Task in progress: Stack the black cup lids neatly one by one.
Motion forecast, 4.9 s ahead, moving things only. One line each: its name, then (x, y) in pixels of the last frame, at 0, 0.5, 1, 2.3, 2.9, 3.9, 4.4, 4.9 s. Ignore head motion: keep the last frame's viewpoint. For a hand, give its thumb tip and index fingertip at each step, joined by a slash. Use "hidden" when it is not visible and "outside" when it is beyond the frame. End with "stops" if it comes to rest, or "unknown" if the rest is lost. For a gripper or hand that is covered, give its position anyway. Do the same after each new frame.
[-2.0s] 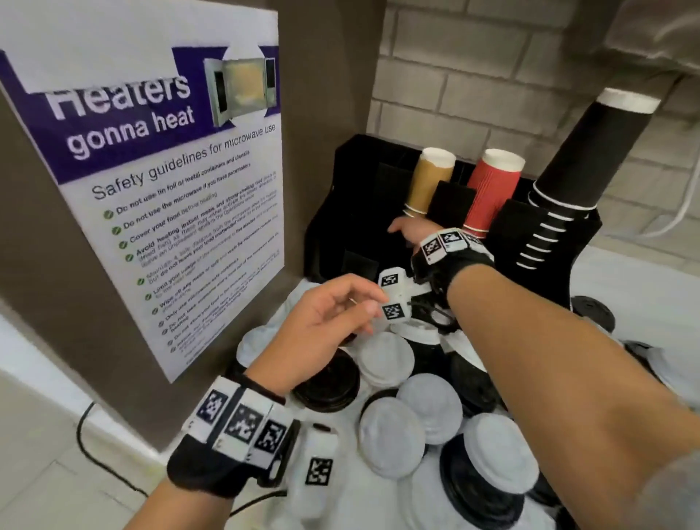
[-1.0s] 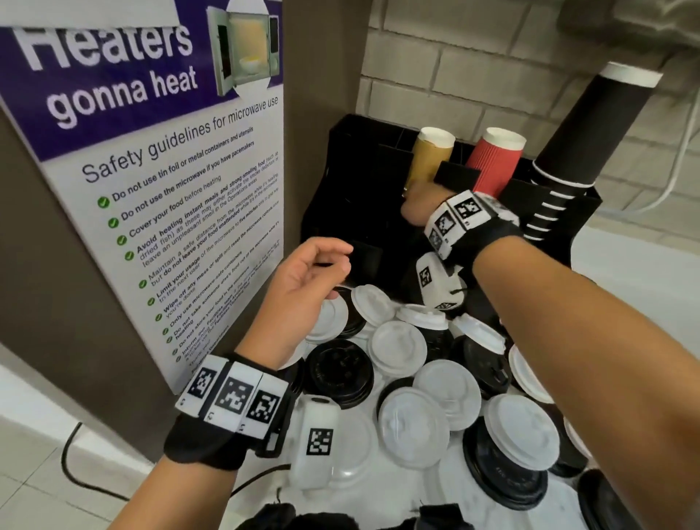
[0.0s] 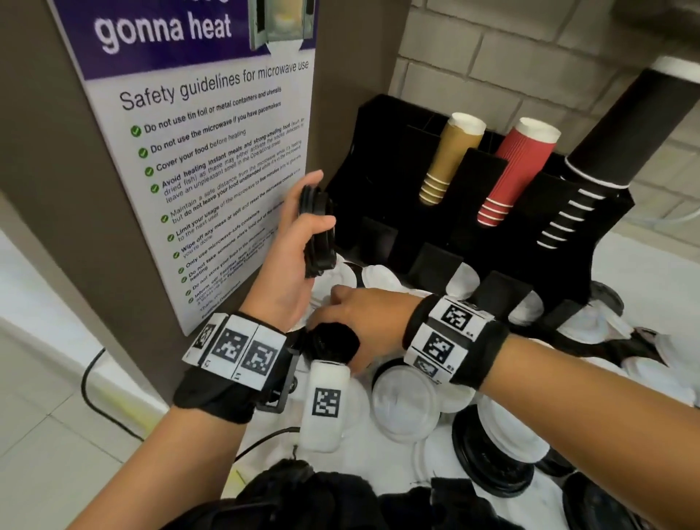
stack of black cup lids: (317, 231) (330, 233) (334, 231) (307, 185) (345, 236) (328, 224) (334, 228) (319, 214)
black cup lid: (361, 271) (373, 229) (350, 230) hidden hidden hidden hidden hidden
black cup lid: (354, 292) (354, 292) (354, 292) (354, 292) (354, 292) (354, 292) (339, 290) (381, 240)
left hand: (328, 221)/(331, 175) (331, 198)/(344, 175) (346, 197)/(351, 181) (321, 152)/(325, 113) (350, 198)/(358, 179) (332, 203)/(330, 177) (348, 210)/(339, 180) (311, 181)/(320, 177)
right hand: (346, 373)/(305, 328) (381, 250)/(371, 193) (347, 262)/(342, 189) (275, 342)/(245, 303) (367, 258)/(360, 192) (366, 288)/(351, 283) (345, 305)/(345, 270) (389, 255)/(388, 205)

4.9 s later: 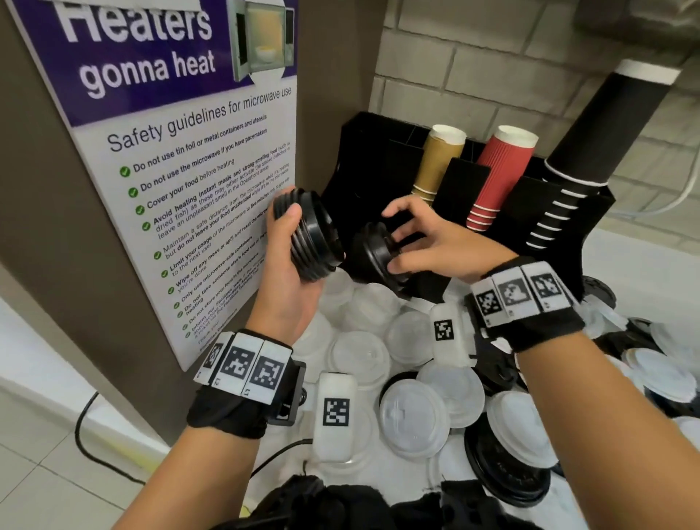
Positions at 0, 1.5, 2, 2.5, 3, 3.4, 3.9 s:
stack of black cup lids: (312, 235) (332, 255) (332, 255) (317, 249) (363, 265) (358, 262) (345, 257)
black cup lid: (398, 381) (398, 381) (401, 416) (389, 303) (384, 263) hidden hidden
white cup lid: (413, 417) (382, 367) (389, 384) (397, 405) stops
left hand: (302, 204)/(310, 198) (336, 228)/(331, 213) (335, 231)/(329, 212) (317, 223)/(305, 207) (363, 238)/(366, 214) (359, 236)/(358, 214) (346, 236)/(343, 213)
right hand: (385, 269)/(380, 220) (393, 407)/(346, 334) (418, 443)/(381, 372) (373, 338)/(372, 263) (376, 295)/(375, 220) (386, 255)/(384, 228) (445, 328)/(418, 296)

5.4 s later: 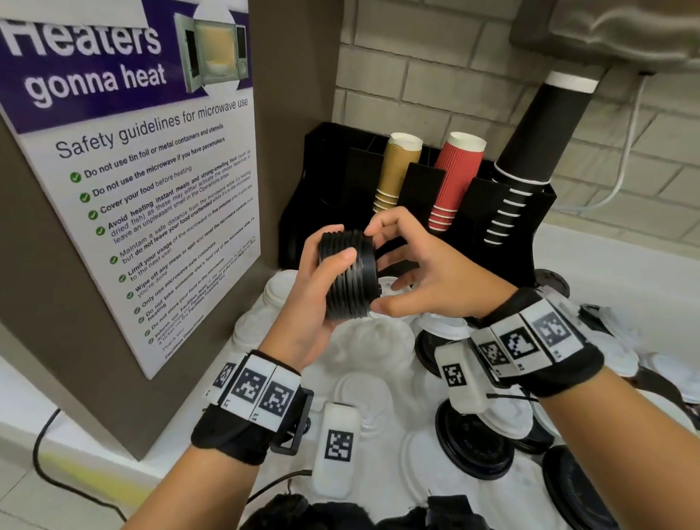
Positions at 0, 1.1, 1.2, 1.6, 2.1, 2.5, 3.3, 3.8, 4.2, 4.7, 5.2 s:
stack of black cup lids: (347, 274) (353, 273) (355, 272) (403, 287) (422, 293) (403, 276) (444, 298) (467, 300) (446, 284) (401, 272) (404, 279)
black cup lid: (431, 351) (445, 354) (447, 346) (454, 283) hidden hidden hidden hidden hidden hidden hidden
black cup lid: (474, 439) (474, 439) (474, 439) (474, 439) (474, 439) (473, 443) (475, 298) hidden hidden hidden hidden
white cup lid: hidden hidden hidden (510, 355) (510, 355) (510, 355) (510, 355) (510, 355) (516, 358) (515, 352) (548, 365)
left hand: (349, 255)/(349, 229) (356, 254)/(346, 232) (360, 255)/(348, 232) (417, 267)/(403, 247) (442, 278)/(418, 249) (419, 264)/(397, 235) (460, 284)/(442, 254) (488, 292)/(459, 251) (438, 269)/(454, 262) (376, 250)/(409, 244) (380, 262)/(406, 253)
right hand: (371, 305)/(365, 235) (434, 367)/(415, 320) (435, 356)/(417, 318) (457, 305)/(437, 246) (473, 325)/(467, 259) (501, 473)/(437, 408) (483, 329)/(470, 259) (493, 329)/(488, 260) (501, 366)/(482, 320) (500, 367)/(479, 326) (510, 400)/(498, 364)

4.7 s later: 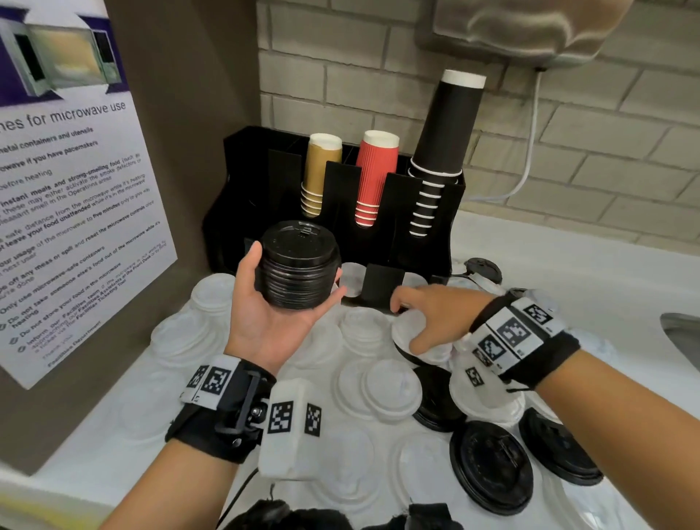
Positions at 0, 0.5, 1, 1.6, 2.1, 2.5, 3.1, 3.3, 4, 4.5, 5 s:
stack of black cup lids: (299, 264) (303, 272) (324, 288) (334, 281) (382, 322) (388, 319) (373, 296) (379, 294) (429, 334) (421, 324) (356, 275)
black cup lid: (439, 399) (439, 399) (438, 401) (425, 343) (397, 301) hidden hidden hidden hidden hidden hidden
black cup lid: (491, 466) (491, 466) (491, 466) (491, 466) (491, 466) (491, 466) (491, 466) (487, 470) (447, 284) (427, 298) hidden
white cup lid: (420, 335) (434, 343) (434, 343) (434, 343) (434, 343) (434, 343) (434, 343) (434, 343) hidden hidden (426, 337)
left hand: (264, 244)/(310, 238) (272, 256)/(308, 247) (292, 271)/(333, 264) (306, 260)/(328, 254) (383, 335)/(384, 285) (382, 330)/(385, 283) (366, 297)/(370, 273) (373, 298)/(377, 273) (434, 339)/(424, 290) (426, 331)/(420, 288) (351, 276)/(352, 248)
right hand: (409, 351)/(395, 314) (415, 382)/(411, 349) (415, 410)/(415, 363) (430, 364)/(417, 313) (400, 310)/(377, 258) (401, 318)/(385, 259) (501, 504)/(443, 419) (507, 504)/(446, 432) (452, 285)/(434, 250) (432, 312)/(416, 252) (425, 362)/(421, 318)

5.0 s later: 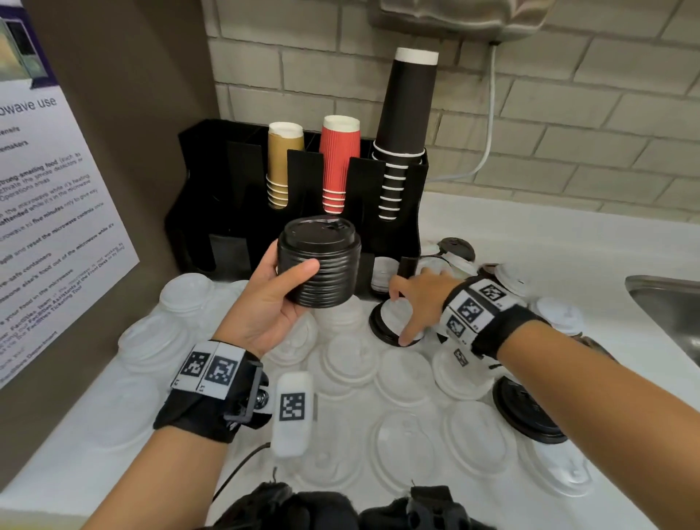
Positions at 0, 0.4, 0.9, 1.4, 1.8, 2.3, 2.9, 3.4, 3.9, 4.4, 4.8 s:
stack of black cup lids: (319, 261) (310, 253) (305, 260) (327, 257) (356, 283) (348, 293) (329, 301) (334, 283) (361, 279) (349, 270) (328, 261)
black cup lid: (386, 327) (386, 327) (386, 327) (387, 285) (357, 232) (298, 229) hidden hidden hidden hidden hidden
white cup lid: (400, 318) (387, 322) hidden hidden hidden hidden hidden hidden hidden hidden hidden
white cup lid: (494, 303) (494, 303) (494, 303) (494, 303) (494, 303) (494, 303) (494, 303) (494, 303) (494, 303) (477, 306) (414, 292)
left hand: (314, 263)/(314, 235) (306, 252)/(306, 225) (300, 262)/(301, 232) (322, 258)/(318, 223) (367, 299)/(354, 239) (361, 315)/(357, 246) (331, 322)/(327, 261) (330, 296)/(329, 246) (356, 292)/(352, 241) (345, 279)/(338, 235) (325, 266)/(317, 228)
right hand: (400, 343)/(394, 300) (393, 341)/(373, 296) (372, 303)/(373, 279) (390, 299)/(380, 261) (409, 264)/(413, 233) (373, 283)/(370, 252) (403, 274)/(418, 257) (441, 354)/(453, 334) (516, 366)/(517, 325) (486, 330)/(487, 290) (417, 298)/(425, 264)

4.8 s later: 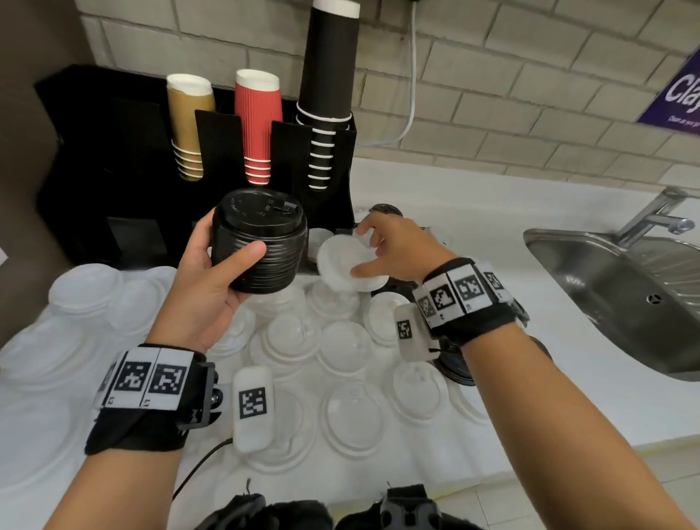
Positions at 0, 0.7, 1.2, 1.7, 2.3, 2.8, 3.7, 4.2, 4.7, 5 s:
stack of black cup lids: (259, 240) (236, 235) (252, 231) (291, 244) (313, 255) (339, 268) (335, 249) (350, 255) (365, 266) (366, 270)
black cup lid: (396, 290) hidden hidden (397, 298) (391, 236) (368, 240) hidden hidden hidden hidden
black cup lid: (457, 363) (457, 363) (457, 363) (457, 363) (457, 363) (457, 363) (466, 356) (448, 298) (398, 241) hidden
left hand: (256, 248)/(242, 205) (234, 242)/(219, 202) (249, 235)/(236, 195) (287, 248)/(274, 208) (318, 261)/(300, 218) (348, 284)/(333, 225) (336, 266)/(316, 214) (350, 273)/(333, 220) (368, 286)/(353, 230) (369, 291)/(356, 232)
right hand: (354, 270)/(359, 235) (330, 277)/(335, 239) (371, 294)/(367, 280) (396, 320)/(378, 274) (389, 245)/(382, 206) (360, 256)/(325, 212) (452, 364)/(431, 315) (444, 311)/(431, 272) (390, 250)/(370, 205) (386, 252)/(356, 209)

